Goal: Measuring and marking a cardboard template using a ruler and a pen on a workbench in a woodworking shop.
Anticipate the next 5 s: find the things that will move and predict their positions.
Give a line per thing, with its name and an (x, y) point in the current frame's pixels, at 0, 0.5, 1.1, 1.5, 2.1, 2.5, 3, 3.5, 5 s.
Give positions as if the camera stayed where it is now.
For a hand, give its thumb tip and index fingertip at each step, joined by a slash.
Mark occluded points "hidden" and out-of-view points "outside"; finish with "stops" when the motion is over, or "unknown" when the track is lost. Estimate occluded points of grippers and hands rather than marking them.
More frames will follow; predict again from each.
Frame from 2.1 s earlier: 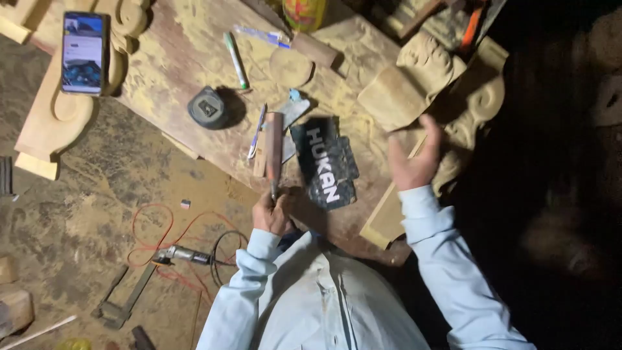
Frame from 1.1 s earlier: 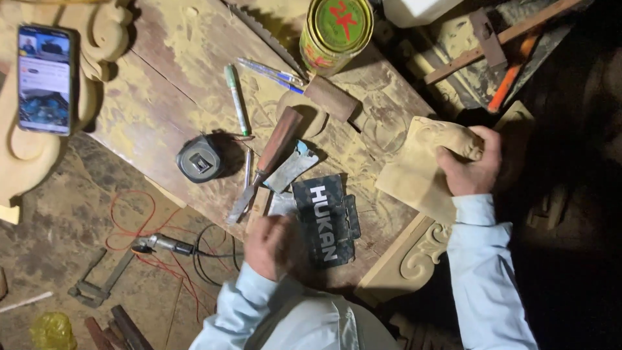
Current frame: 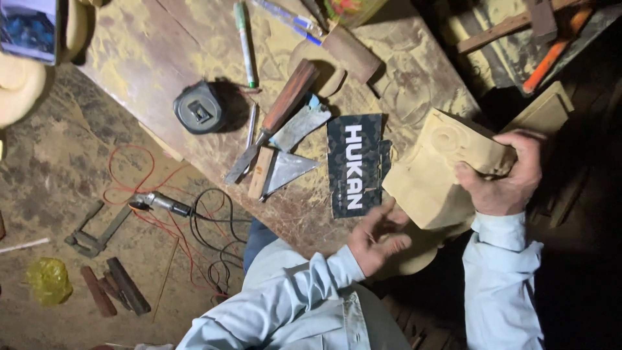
carved wooden block: (445, 170) (415, 190) (381, 205) (363, 200) (373, 192) (375, 188) (377, 187) hidden (372, 187)
left hand: (405, 243)/(391, 201) (395, 244)/(380, 197) (389, 256)/(361, 209) (364, 252)/(344, 224) (342, 220)/(333, 205) (338, 216)/(332, 203) (339, 216)/(332, 202) (330, 217)/(334, 202) (331, 238)/(337, 224)
right hand: (456, 161)/(495, 140) (417, 188)/(456, 162) (370, 188)/(397, 160) (350, 179)/(369, 155) (402, 165)/(400, 128) (408, 157)/(386, 141) (402, 147)/(387, 141) unknown

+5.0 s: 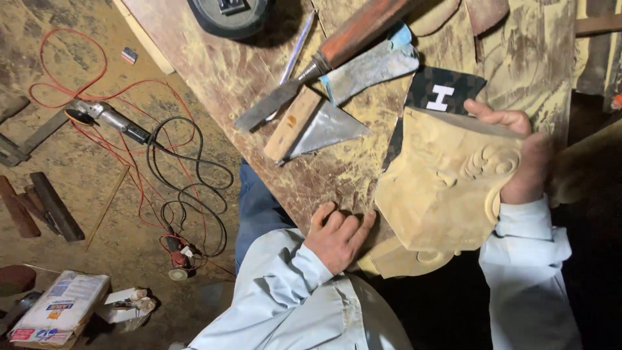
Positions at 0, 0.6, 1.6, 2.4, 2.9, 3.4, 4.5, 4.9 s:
carved wooden block: (445, 180) (448, 180) (478, 183) (474, 175) (482, 188) (478, 182) (494, 171) (496, 170)
white and blue pen: (294, 55) (294, 55) (294, 55) hidden hidden (371, 181) (357, 196) (362, 197)
left hand: (358, 226)/(372, 211) (367, 230)/(374, 220) (295, 84)/(282, 68) (291, 72)/(281, 51) (307, 74)/(336, 67) (377, 195)/(378, 190) (371, 190)/(381, 186) (374, 191)/(388, 187)
right hand: (546, 135)/(486, 126) (540, 134)/(484, 124) (486, 168)/(520, 140) (486, 166)/(523, 139) (489, 169)/(532, 145) (485, 170)/(525, 140) (501, 169)/(530, 141) (504, 169)/(531, 139)

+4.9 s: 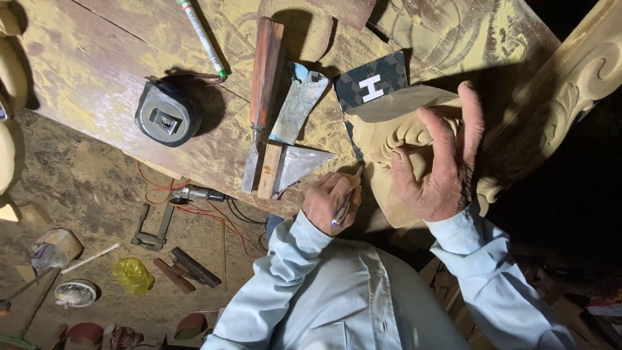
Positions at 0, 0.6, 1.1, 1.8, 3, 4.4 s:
wood-handled chisel: (262, 100) (262, 100) (262, 100) (262, 100) (262, 100) (316, 235)
carved wooden block: (400, 151) (400, 150) (399, 151) (438, 148) (486, 51) (503, 88)
black HUKAN cardboard piece: (370, 87) (370, 87) (370, 87) (370, 87) (370, 87) (374, 113)
white and blue pen: (347, 197) (342, 199) (332, 217) (328, 207) (327, 186) (324, 223)
left hand: (350, 191)/(356, 185) (343, 201)/(351, 186) (338, 211)/(342, 199) (326, 214)/(336, 195) (331, 224)/(335, 201) (351, 210)/(350, 212)
right hand: (400, 150)/(423, 109) (399, 149)/(421, 111) (365, 165)/(414, 104) (466, 155)/(477, 83) (493, 4)/outside (365, 188)/(372, 165)

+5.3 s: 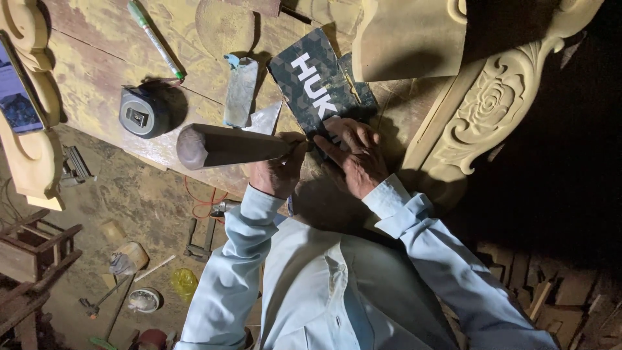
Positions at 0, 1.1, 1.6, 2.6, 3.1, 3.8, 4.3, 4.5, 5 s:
wood-handled chisel: (243, 148) (238, 174) (252, 151) (245, 149) (240, 159) (231, 160) (243, 178) (213, 146) (191, 131)
black HUKAN cardboard piece: (323, 89) (323, 87) (323, 84) (323, 82) (320, 81) (320, 81) (314, 98) (306, 105) (300, 105)
left hand: (302, 141)/(304, 139) (299, 145)/(302, 149) (307, 142)/(306, 141) (312, 138)/(308, 136) (306, 142)/(306, 146) (303, 139)/(294, 137) (253, 209)/(259, 212) (216, 185)/(213, 180) (255, 183)/(256, 176)
right hand: (324, 163)/(314, 138) (320, 155)/(317, 126) (320, 156)/(312, 134) (320, 158)/(313, 137) (317, 157)/(310, 138) (320, 156)/(316, 132) (328, 165)/(333, 118) (324, 165)/(328, 112) (318, 165)/(332, 116)

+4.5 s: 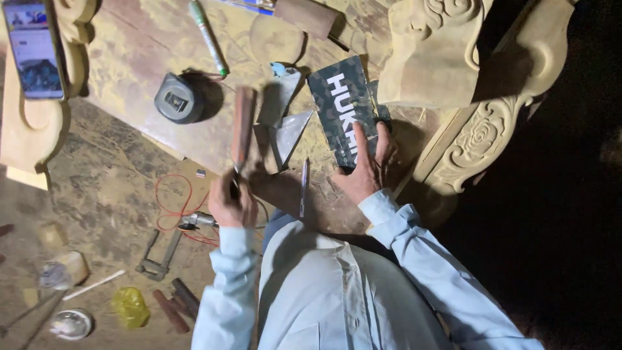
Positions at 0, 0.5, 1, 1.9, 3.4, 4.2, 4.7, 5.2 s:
wood-handled chisel: (241, 141) (220, 123) stops
black HUKAN cardboard piece: (349, 112) (347, 109) (344, 106) (356, 131) (332, 176) (336, 159) (351, 166) (350, 166)
white and blue pen: (304, 188) (304, 188) (304, 188) (304, 188) (304, 188) (304, 188) (304, 188) (280, 171)
left hand: (239, 177)/(236, 173) (274, 181)/(278, 173) (330, 179)/(315, 153) (338, 195)/(332, 202) (332, 222)/(329, 209) (317, 212)/(320, 197) (326, 205)/(333, 216) (274, 183)/(264, 181)
right hand: (340, 172)/(355, 124) (332, 172)/(350, 131) (362, 149)/(378, 127) (391, 132)/(402, 112) (351, 173)/(345, 163) (350, 157)/(354, 167) (333, 189)/(332, 178) (309, 200)/(305, 175)

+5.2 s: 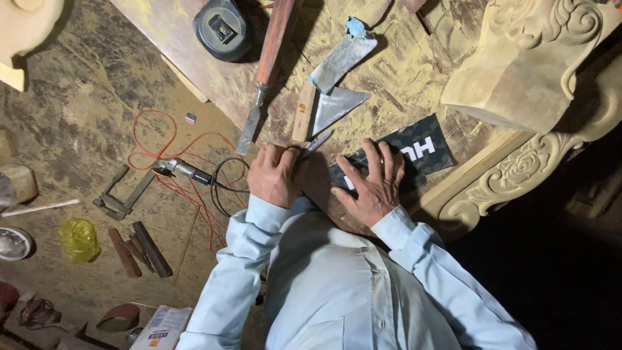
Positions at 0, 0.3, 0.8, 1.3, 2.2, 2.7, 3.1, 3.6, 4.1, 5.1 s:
wood-handled chisel: (265, 73) (265, 73) (260, 66) (256, 235) (243, 227) (257, 193) (256, 183) (272, 220) (219, 254) (264, 145)
black HUKAN cardboard piece: (393, 162) (401, 158) (401, 156) stops
left hand: (306, 159)/(295, 153) (278, 138)/(264, 138) (255, 120)/(243, 110) (306, 187)/(300, 199) (297, 195)/(297, 187) (328, 170)/(328, 168) (331, 169)/(331, 168) (329, 163)/(331, 179) (291, 221)/(292, 226) (335, 162)/(337, 158)
right hand: (335, 186)/(340, 159) (341, 186)/(333, 169) (339, 188)/(341, 164) (340, 190)/(348, 165) (338, 185)/(333, 173) (345, 187)/(345, 169) (339, 183)/(345, 168) (342, 182)/(347, 168) (340, 188)/(344, 168) (343, 189)/(342, 163)

